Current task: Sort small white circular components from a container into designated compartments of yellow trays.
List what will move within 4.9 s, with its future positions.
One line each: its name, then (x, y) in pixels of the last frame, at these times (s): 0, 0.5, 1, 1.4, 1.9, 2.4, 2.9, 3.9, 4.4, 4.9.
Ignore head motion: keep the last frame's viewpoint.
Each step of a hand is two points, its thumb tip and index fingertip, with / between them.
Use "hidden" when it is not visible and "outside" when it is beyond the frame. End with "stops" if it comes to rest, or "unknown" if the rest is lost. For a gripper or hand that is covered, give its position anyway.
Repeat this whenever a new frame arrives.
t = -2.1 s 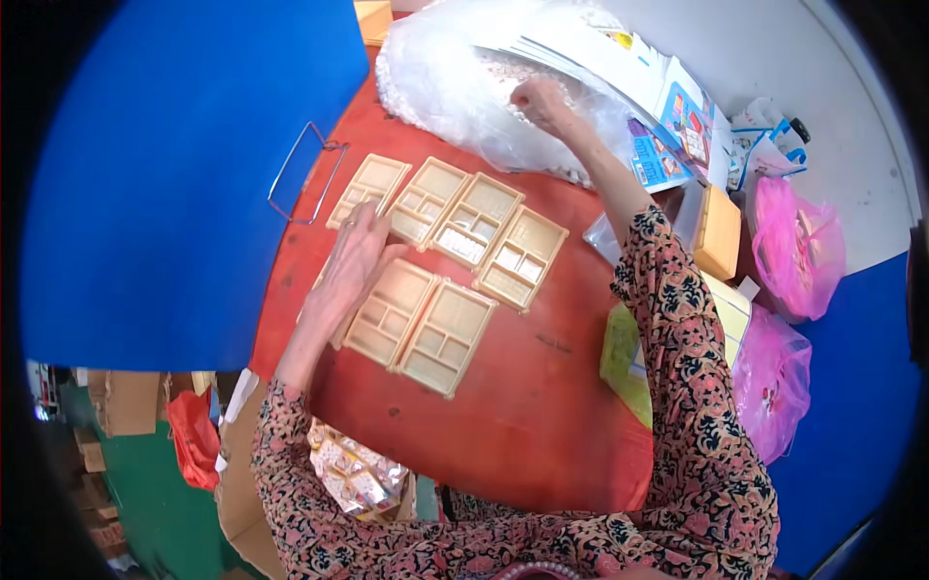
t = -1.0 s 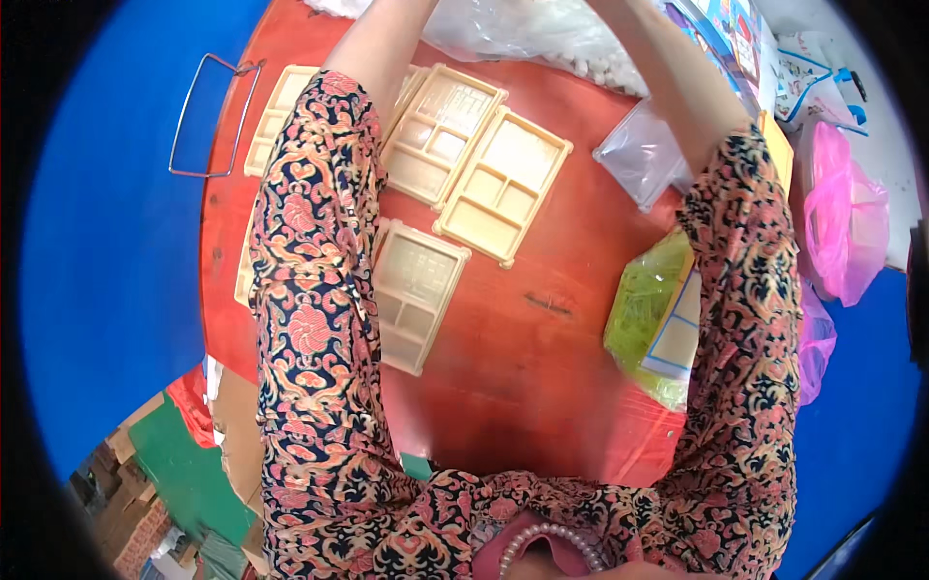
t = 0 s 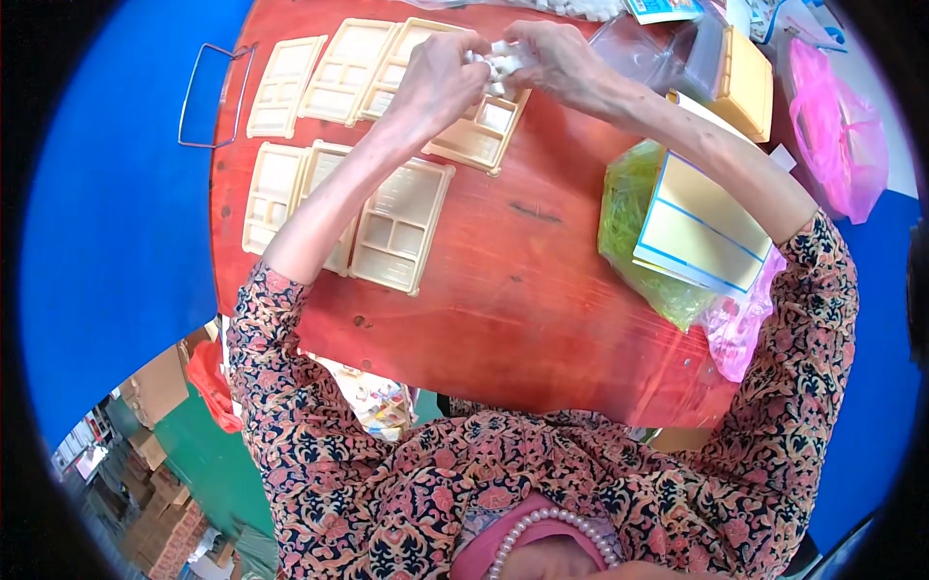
yellow compartment tray: (483, 119) (472, 114) (536, 202) (488, 234) (453, 260) stops
handful of small white pieces: (499, 65) (473, 74) (539, 172) (501, 201) (479, 226) (479, 226) (472, 228) (453, 229) stops
left hand: (480, 62)/(486, 53) (400, 87)/(405, 86) (452, 232)/(437, 233) (448, 215)/(444, 207) (442, 238)/(451, 218) (462, 245)/(456, 234) (458, 244)/(452, 233) (321, 186)/(361, 165) (375, 216)/(371, 183) (388, 225)/(383, 214)
right hand: (503, 71)/(508, 51) (498, 83)/(490, 68) (564, 179)/(558, 169) (524, 212)/(520, 193) (498, 215)/(500, 202) (495, 218)/(502, 204) (493, 220)/(499, 202) (392, 182)/(383, 175) (407, 158)/(392, 160) (489, 233)/(487, 203)

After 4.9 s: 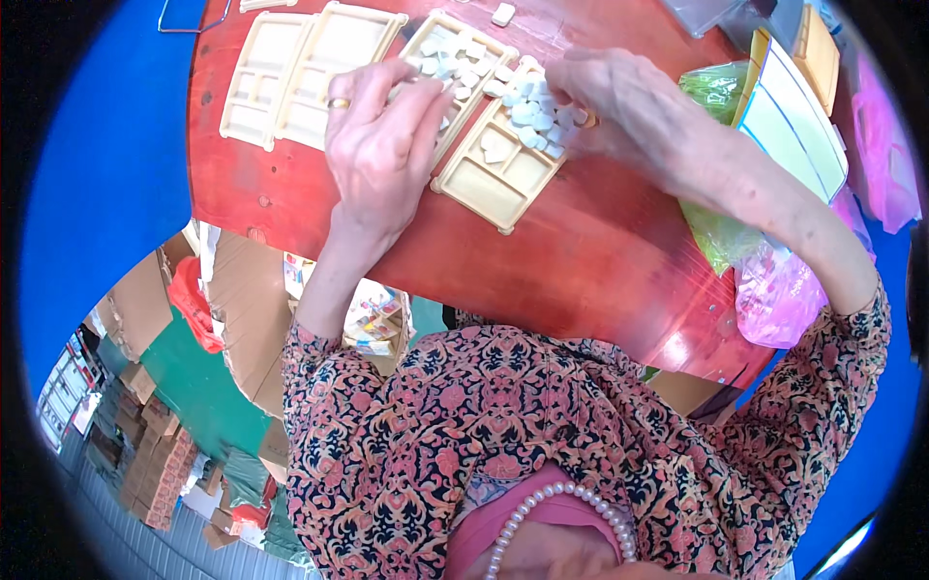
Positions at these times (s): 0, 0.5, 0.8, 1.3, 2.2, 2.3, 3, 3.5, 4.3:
left hand: (438, 100)/(435, 86) (430, 134)/(436, 125) (429, 118)/(433, 111) (446, 37)/(437, 7) (498, 123)/(499, 106) (497, 119)/(498, 101) (507, 147)/(507, 109) (489, 145)/(434, 51) (521, 154)/(464, 50)
right hand: (569, 128)/(576, 93) (533, 34)/(540, 20) outside/(499, 7) (519, 32)/(515, 25) (557, 88)/(554, 78) (561, 93)/(557, 83) (496, 39)/(504, 26) (466, 64)/(466, 52) unknown

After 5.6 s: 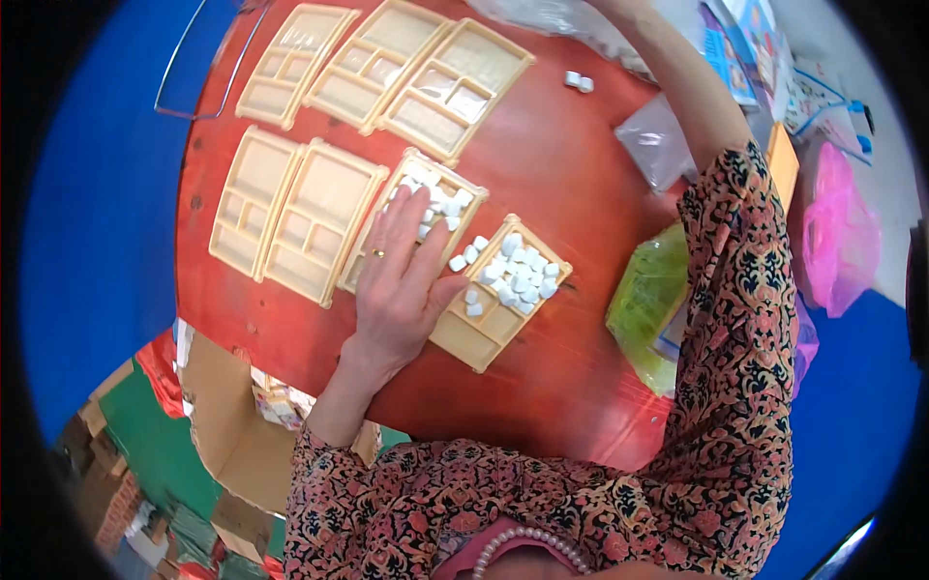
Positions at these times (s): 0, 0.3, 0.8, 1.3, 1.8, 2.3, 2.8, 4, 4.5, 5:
yellow compartment tray: (456, 90) (456, 90) (456, 90) (456, 90) (456, 90) (456, 90) (456, 90) (456, 90) (491, 121) (497, 127)
handful of small white pieces: hidden hidden outside (479, 19) (461, 42) (472, 79) (499, 94) (499, 94) (500, 87) (516, 92)
left hand: (462, 276)/(433, 225) (455, 257)/(449, 217) (548, 97)/(552, 86) (454, 44)/(450, 40) (449, 79)/(448, 68) (440, 107)/(434, 81) (465, 103)/(469, 58) (439, 87)/(440, 81) (454, 138)/(455, 130) (474, 133)/(469, 122)
right hand: outside outside outside (448, 7)/(451, 16) (439, 41)/(451, 26) (484, 66)/(460, 47) (531, 30)/(506, 14) outside outside outside

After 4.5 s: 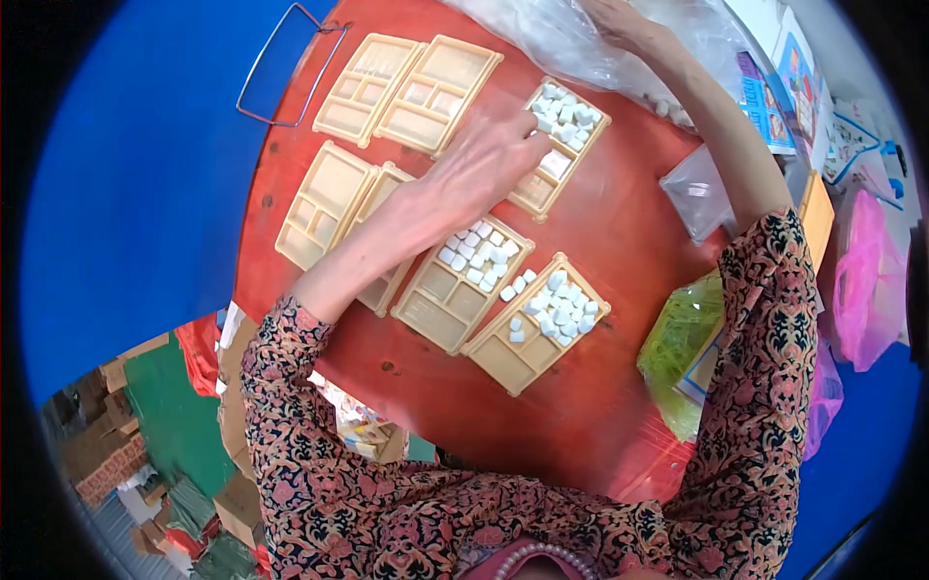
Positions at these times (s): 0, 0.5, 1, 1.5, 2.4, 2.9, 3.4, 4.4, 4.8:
yellow compartment tray: (438, 96) (438, 96) (438, 96) (438, 96) (438, 96) (438, 96) (438, 96) (438, 96) (467, 99)
handful of small white pieces: hidden hidden hidden (611, 18) (458, 49) (478, 53) (495, 59) (495, 59) (480, 66)
left hand: (518, 163)/(520, 155) (538, 160)/(534, 149) (546, 138)/(539, 128) (536, 151)/(532, 147) (446, 80)/(430, 54) (458, 79)/(448, 53) (480, 64)/(474, 55) (489, 90)/(476, 46) (423, 86)/(408, 44)
right hand: (584, 13)/outside (611, 21)/(630, 23) outside/(634, 4) outside (444, 53)/(435, 37) (489, 41)/(473, 24) (509, 28)/(492, 12) (517, 98)/(506, 89) (504, 68)/(495, 56)

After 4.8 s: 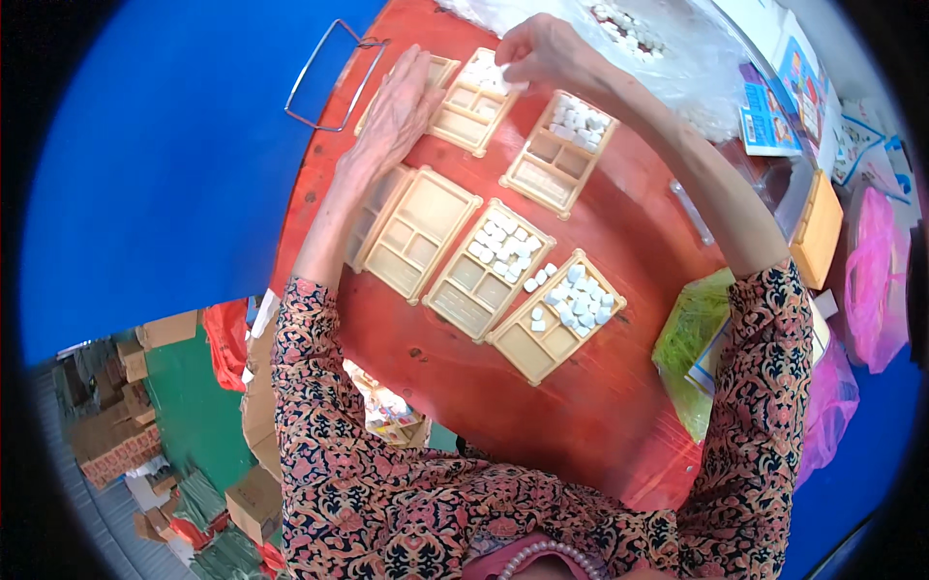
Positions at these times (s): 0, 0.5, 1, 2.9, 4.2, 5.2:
yellow compartment tray: (478, 101) (506, 116) stops
yellow compartment tray: (404, 96) (422, 106) (424, 96) (429, 116) (454, 110) (454, 110)
handful of small white pieces: hidden hidden hidden (667, 3) (472, 79) (458, 80)
left hand: (437, 91)/(423, 51) (447, 113)/(436, 84) (495, 112)/(496, 98) (416, 87)/(416, 75) (449, 93)/(448, 61) unknown
right hand: (513, 74)/(504, 63) (429, 68)/(422, 53) (652, 2)/(658, 9) outside (458, 65)/(452, 58) (477, 100)/(480, 73)

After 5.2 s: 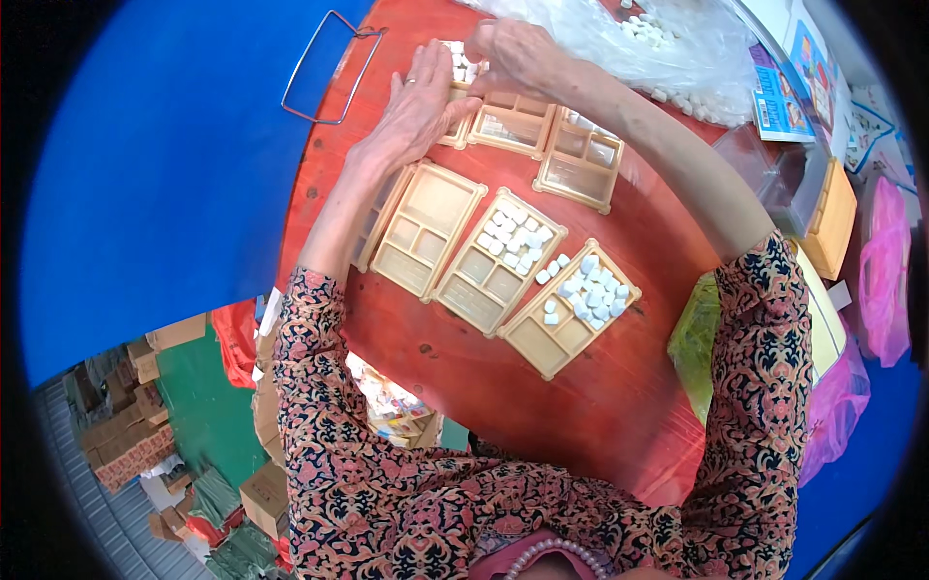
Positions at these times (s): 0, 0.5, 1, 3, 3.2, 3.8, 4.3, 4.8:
yellow compartment tray: (515, 106) (517, 114) (475, 113) stops
handful of small white pieces: hidden hidden hidden hidden hidden hidden (571, 7) (542, 5)
right hand: (473, 82)/(474, 54) (478, 82)/(474, 59) (482, 79)/(477, 65) (521, 20)/(519, 14) (541, 21)/(546, 5) outside outside outside

